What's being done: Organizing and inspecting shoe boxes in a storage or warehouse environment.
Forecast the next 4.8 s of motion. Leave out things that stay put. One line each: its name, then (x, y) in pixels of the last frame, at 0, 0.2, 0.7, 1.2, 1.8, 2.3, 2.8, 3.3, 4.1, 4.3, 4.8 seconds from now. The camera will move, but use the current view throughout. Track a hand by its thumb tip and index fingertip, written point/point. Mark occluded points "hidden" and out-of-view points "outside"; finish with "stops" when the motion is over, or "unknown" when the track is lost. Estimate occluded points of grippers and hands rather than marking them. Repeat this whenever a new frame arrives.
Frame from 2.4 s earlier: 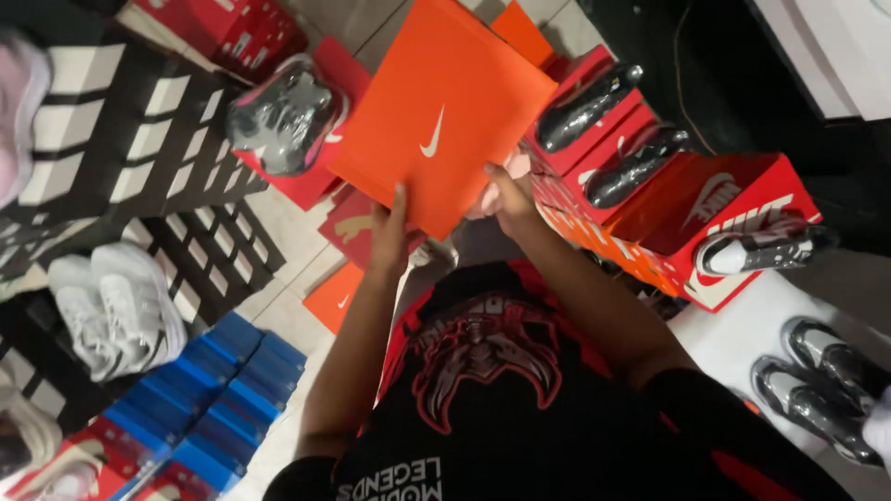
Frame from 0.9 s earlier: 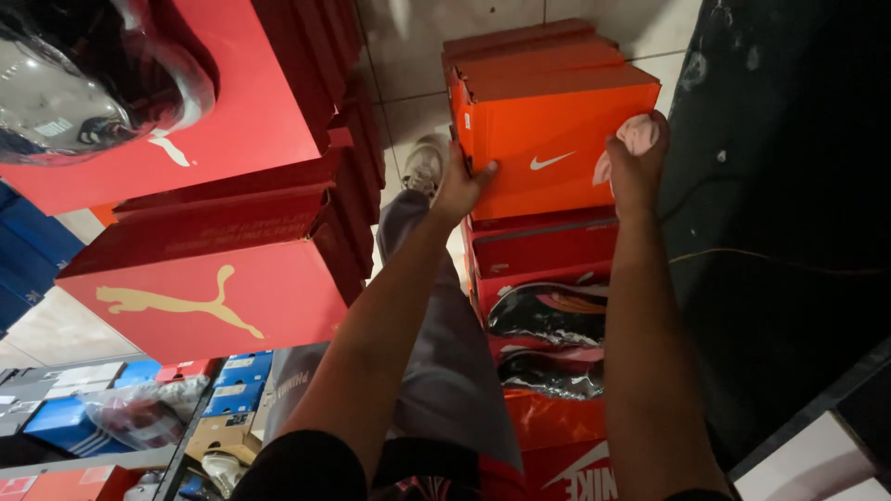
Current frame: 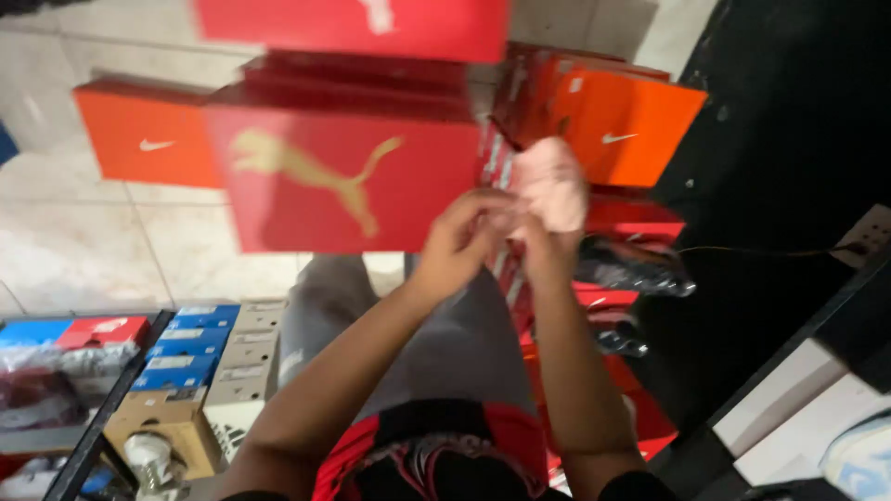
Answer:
orange Nike shoe box: (150, 136) (150, 136) (150, 136) (142, 108) (111, 92) outside hidden hidden hidden hidden hidden
pink cloth: (548, 188) (315, 223) (195, 189) (256, 150) (232, 117) outside hidden hidden hidden hidden hidden
left hand: (507, 221)/(516, 204) (241, 244)/(244, 225) (122, 221)/(121, 216) (180, 141)/(169, 131) (95, 94)/(82, 85) outside outside unknown
right hand: (514, 198)/(556, 173) (303, 245)/(314, 221) (173, 187)/(189, 160) (238, 141)/(249, 145) (219, 93)/(225, 88) outside unknown

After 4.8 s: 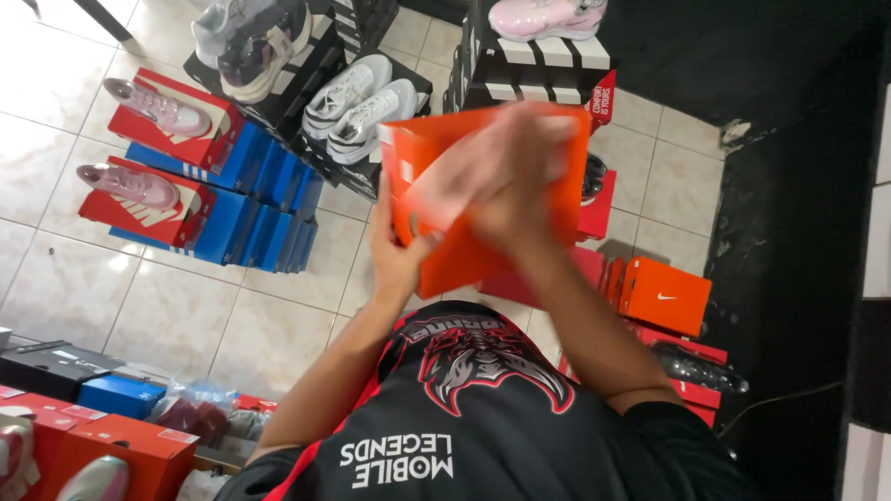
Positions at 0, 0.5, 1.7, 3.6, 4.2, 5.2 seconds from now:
orange Nike shoe box: (480, 202) (476, 165) (456, 137) (462, 149) (464, 128) (517, 179)
pink cloth: (473, 170) (423, 166) (448, 220) (557, 108) (485, 203) (592, 184)
left hand: (438, 234)/(384, 178) (432, 217)/(371, 158) (395, 202)/(354, 162) (397, 200)/(421, 189) (394, 200)/(430, 197) (482, 196)/(449, 161)
right hand: (518, 148)/(494, 148) (419, 195)/(425, 124) (435, 251)/(429, 187) (530, 127)/(544, 94) (497, 198)/(505, 155) (587, 191)/(578, 193)

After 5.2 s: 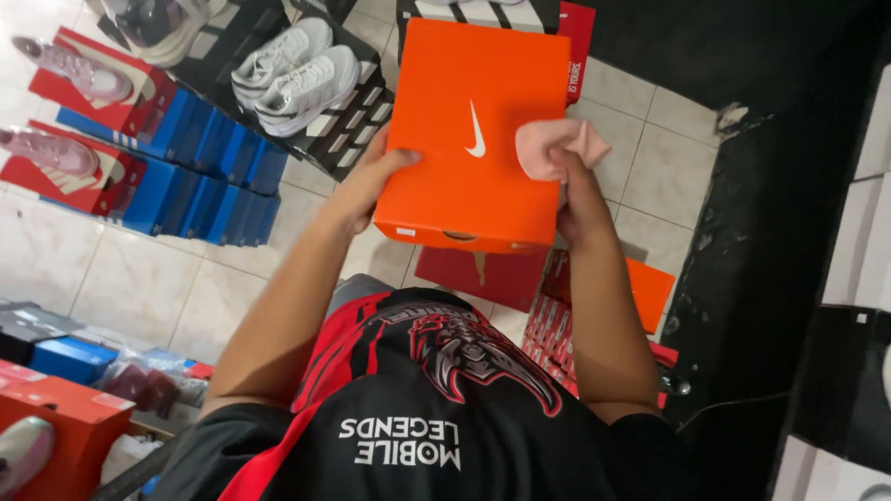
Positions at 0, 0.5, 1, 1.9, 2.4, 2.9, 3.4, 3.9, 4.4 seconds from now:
orange Nike shoe box: (476, 135) (500, 95) (527, 117) (568, 276) (669, 340) (667, 352) (678, 356) (683, 365) (668, 347)
pink cloth: (560, 146) (459, 206) (439, 207) (603, 345) (701, 398) (743, 389) (742, 390) (744, 401) (616, 309)
left hand: (429, 149)/(404, 111) (439, 112)/(435, 102) (454, 112)/(487, 131) (575, 247)/(592, 212) (680, 313)/(640, 278) (669, 332)/(642, 307) (687, 335)/(653, 312) (686, 332)/(650, 304) (531, 282)/(527, 264)
right hand: (553, 153)/(545, 155) (482, 211)/(469, 178) (418, 210)/(423, 175) (588, 334)/(582, 328) (707, 377)/(697, 376) (725, 374)/(737, 380) (731, 380)/(742, 392) (724, 389)/(744, 395) (580, 306)/(613, 298)

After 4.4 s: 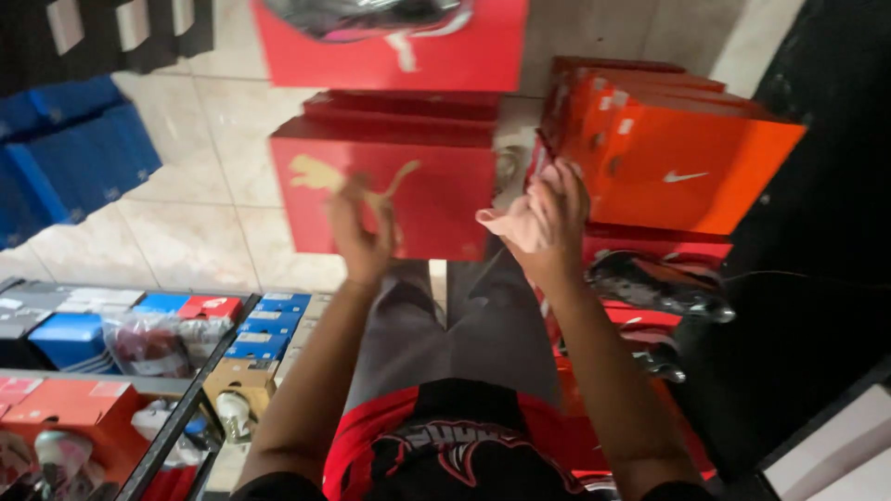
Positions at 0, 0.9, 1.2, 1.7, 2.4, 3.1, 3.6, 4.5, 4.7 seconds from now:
pink cloth: (532, 216) (447, 193) (301, 141) (368, 132) (403, 126) (407, 128) (222, 132) (288, 126) outside
left hand: (387, 202)/(370, 175) (266, 172)/(273, 155) (284, 174)/(278, 158) (259, 167)/(251, 154) (264, 155)/(253, 139) (264, 157)/(254, 141) (265, 161)/(256, 145) outside outside
right hand: (473, 222)/(526, 197) (422, 189)/(448, 154) (267, 140)/(287, 107) (346, 115)/(370, 143) (382, 124)/(383, 106) (394, 149)/(384, 110) (217, 150)/(188, 132) (289, 158)/(326, 92) unknown

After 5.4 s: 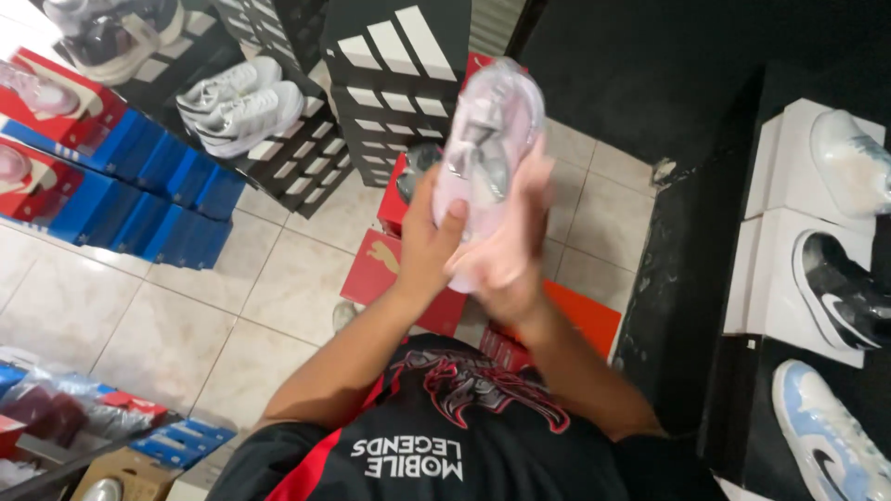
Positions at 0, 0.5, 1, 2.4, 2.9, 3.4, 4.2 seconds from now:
pink cloth: (508, 237) (505, 269) (471, 240) (548, 159) (503, 173) (475, 227) (508, 243)
pink sneaker in plastic wrap: (490, 156) (489, 195) (503, 154) (500, 159) (541, 136) (477, 129) (512, 157)
left hand: (465, 205)/(455, 168) (422, 212)/(452, 176) (442, 215)/(442, 159) (449, 207)/(459, 156) (460, 222)/(474, 186) (433, 192)/(429, 136) (438, 161)/(467, 128)
right hand: (485, 269)/(537, 172) (468, 287)/(522, 218) (439, 235)/(495, 174) (481, 234)/(536, 159) (516, 154)/(526, 144) (441, 214)/(504, 174) (517, 228)/(515, 218)

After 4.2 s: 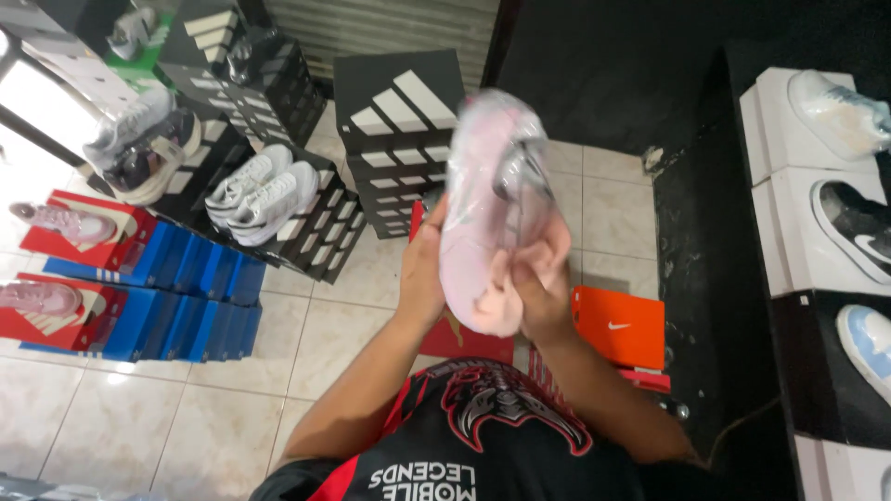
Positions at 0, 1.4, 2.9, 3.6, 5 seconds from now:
pink cloth: (518, 278) (510, 270) (717, 490) (662, 425) (454, 392)
pink sneaker in plastic wrap: (494, 202) (489, 247) (704, 443) (686, 433) (686, 433)
left hand: (430, 226)/(446, 190) (476, 271)/(478, 264) (686, 462)/(699, 427) (574, 389)/(572, 377) (432, 387)/(420, 389)
right hand: (522, 262)/(516, 254) (495, 295)/(523, 233) (724, 492)/(735, 489) (662, 435)/(672, 422) (435, 370)/(425, 368)

